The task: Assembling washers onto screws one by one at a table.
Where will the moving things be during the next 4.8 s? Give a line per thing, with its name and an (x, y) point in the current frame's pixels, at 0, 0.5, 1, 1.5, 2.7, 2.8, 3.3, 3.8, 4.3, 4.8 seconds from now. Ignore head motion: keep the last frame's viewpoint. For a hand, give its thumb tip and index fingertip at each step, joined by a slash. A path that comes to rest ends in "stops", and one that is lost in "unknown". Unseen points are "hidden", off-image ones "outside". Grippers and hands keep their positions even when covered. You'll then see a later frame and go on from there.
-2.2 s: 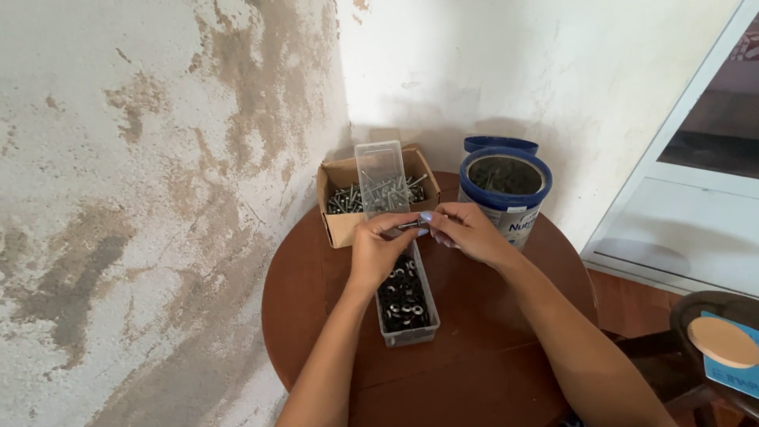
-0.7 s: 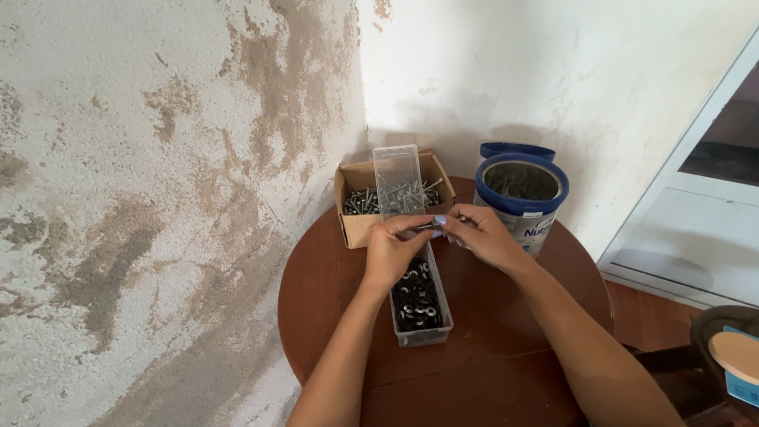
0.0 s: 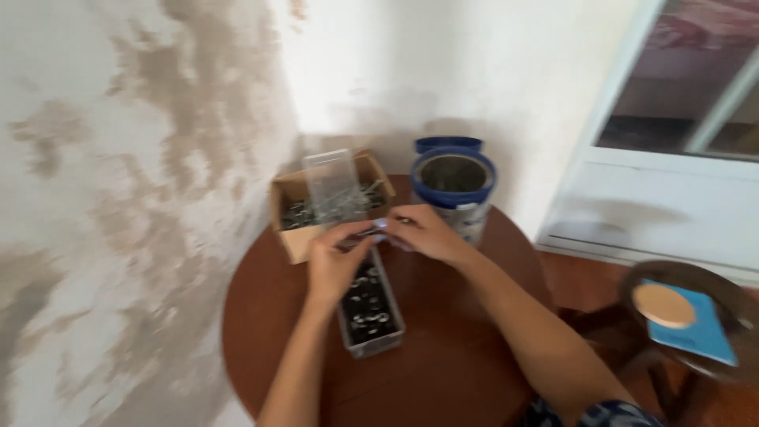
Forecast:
long silver screw: (377, 229) (372, 231) (387, 225) (391, 224) (391, 224) (390, 223) (393, 217) (387, 225) (394, 213) (389, 200)
left hand: (378, 238)/(374, 224) (381, 240)/(373, 223) (386, 239)/(377, 223) (384, 234)/(377, 216) (383, 233)/(378, 216) (383, 232)/(377, 215) (380, 232)/(373, 216) (378, 232)/(373, 215) (370, 222)/(358, 216) (383, 282)/(378, 275)
right hand: (380, 221)/(387, 236) (379, 219)/(393, 249) (389, 231)/(387, 220) (383, 222)/(387, 232) (388, 207)/(393, 239) (389, 208)/(401, 243) (391, 225)/(390, 215) (383, 211)/(396, 243) (387, 220)/(391, 213) (391, 210)/(391, 211)

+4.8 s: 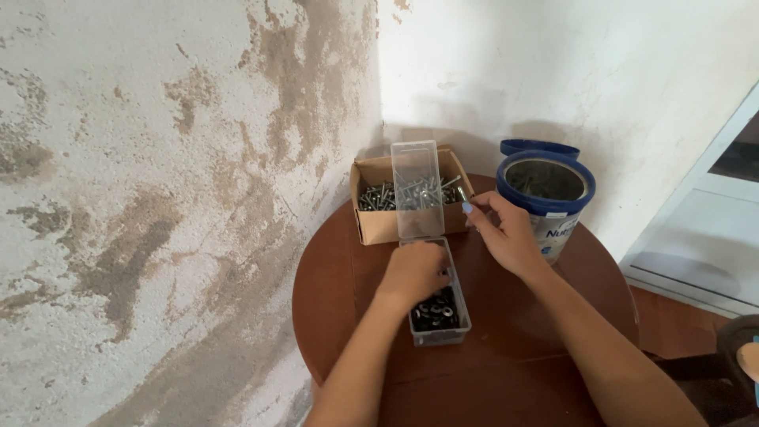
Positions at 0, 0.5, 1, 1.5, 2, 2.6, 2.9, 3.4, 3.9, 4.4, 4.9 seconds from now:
long silver screw: (464, 198) (446, 181) (358, 187) stops
long silver screw: hidden hidden hidden hidden hidden hidden (542, 184) (504, 194) (425, 216) (449, 211) (452, 208)
left hand: (447, 278)/(442, 270) (441, 279)/(438, 284) (442, 281)/(439, 292) (444, 281)/(440, 289) (438, 271)/(441, 266) (440, 267)/(439, 273) (447, 269)/(440, 280) (465, 234)/(464, 227) (439, 213)/(443, 213) (437, 217)/(441, 203) (432, 211)/(434, 212)
right hand: (468, 207)/(467, 209) (422, 217)/(426, 207) (371, 141)/(371, 107) (536, 191)/(533, 189) (513, 215)/(519, 213) (508, 198)/(513, 194) (540, 170)/(540, 170) (507, 177)/(502, 172) (452, 198)/(447, 183) (469, 215)/(469, 199) (470, 217)/(466, 201)

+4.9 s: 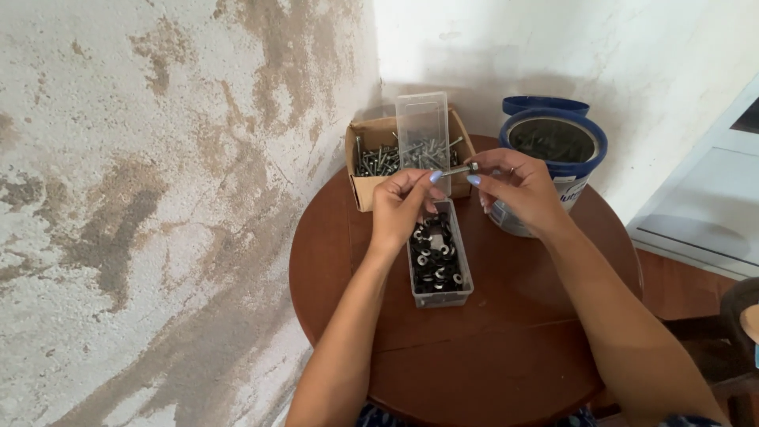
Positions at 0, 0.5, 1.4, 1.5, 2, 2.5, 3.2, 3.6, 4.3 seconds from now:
left hand: (435, 174)/(438, 175) (433, 175)/(436, 191) (427, 170)/(433, 179) (428, 171)/(435, 179) (435, 172)/(440, 182) stops
right hand: (476, 180)/(472, 162) (475, 182)/(472, 165) (471, 186)/(473, 155) (470, 183)/(473, 157) (477, 168)/(470, 189) (474, 184)/(476, 159) (476, 185)/(475, 160) (477, 182)/(476, 184) (473, 188)/(474, 170)

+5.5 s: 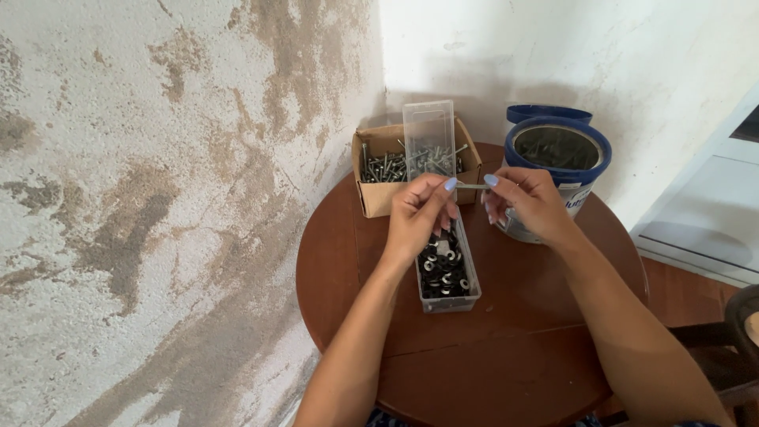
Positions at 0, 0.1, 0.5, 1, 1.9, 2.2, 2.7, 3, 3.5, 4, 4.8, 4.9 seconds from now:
left hand: (450, 182)/(456, 187) (451, 183)/(457, 187) (444, 180)/(451, 185) (450, 184)/(458, 186) (454, 187)/(464, 203) (449, 179)/(454, 212) (452, 182)/(454, 214) (447, 180)/(449, 212) (457, 184)/(458, 219) (447, 180)/(449, 212) (448, 181)/(463, 198) (447, 184)/(461, 186)
right hand: (488, 178)/(483, 195) (490, 177)/(482, 196) (483, 196)/(485, 172) (490, 178)/(488, 199) (487, 171)/(484, 197) (486, 179)/(479, 181) (482, 187)/(480, 191) (484, 188)/(482, 171) (485, 179)/(488, 214) (480, 198)/(480, 178) (493, 168)/(491, 206) (491, 172)/(491, 206)

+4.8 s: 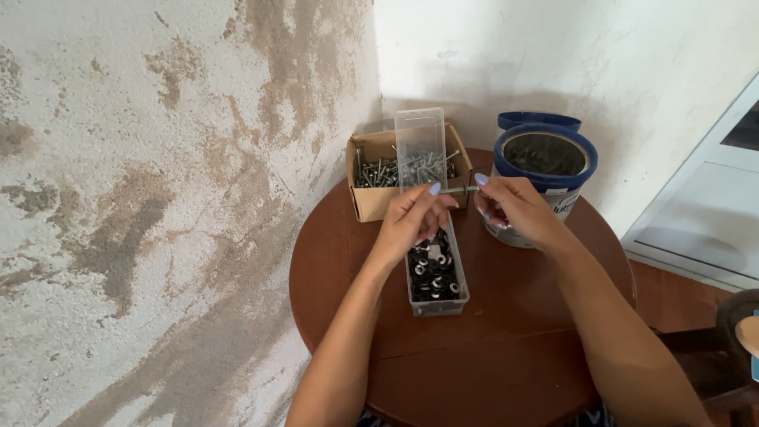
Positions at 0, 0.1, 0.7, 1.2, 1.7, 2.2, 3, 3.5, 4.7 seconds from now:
long silver screw: (457, 190) (457, 190) (442, 206) (439, 204) (439, 201) (442, 206) (442, 206) (448, 208) (442, 209)
black sealing washer: (466, 190) (466, 190) (455, 204) (453, 203) (451, 200) (452, 203) stops
left hand: (436, 187)/(452, 203) (436, 189)/(449, 192) (461, 214)/(457, 194) (457, 211)/(452, 190) (460, 209)/(454, 191) (459, 210)/(455, 193) stops
right hand: (480, 174)/(478, 211) (478, 178)/(478, 211) (468, 193)/(466, 221) (467, 197)/(465, 208) (464, 199)/(459, 195) (466, 193)/(464, 213) (468, 193)/(471, 222) (469, 216)/(467, 199) (470, 198)/(472, 222)

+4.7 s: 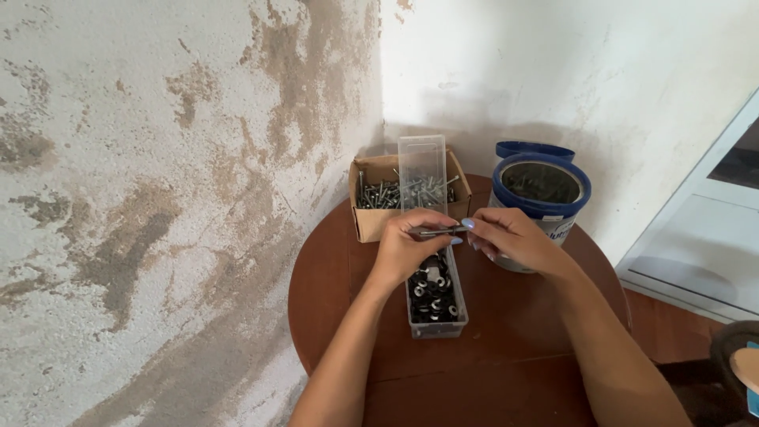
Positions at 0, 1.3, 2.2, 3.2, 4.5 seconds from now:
right hand: (469, 221)/(470, 245) (467, 215)/(472, 251) (465, 208)/(468, 242) (461, 206)/(465, 238) (460, 212)/(459, 232)

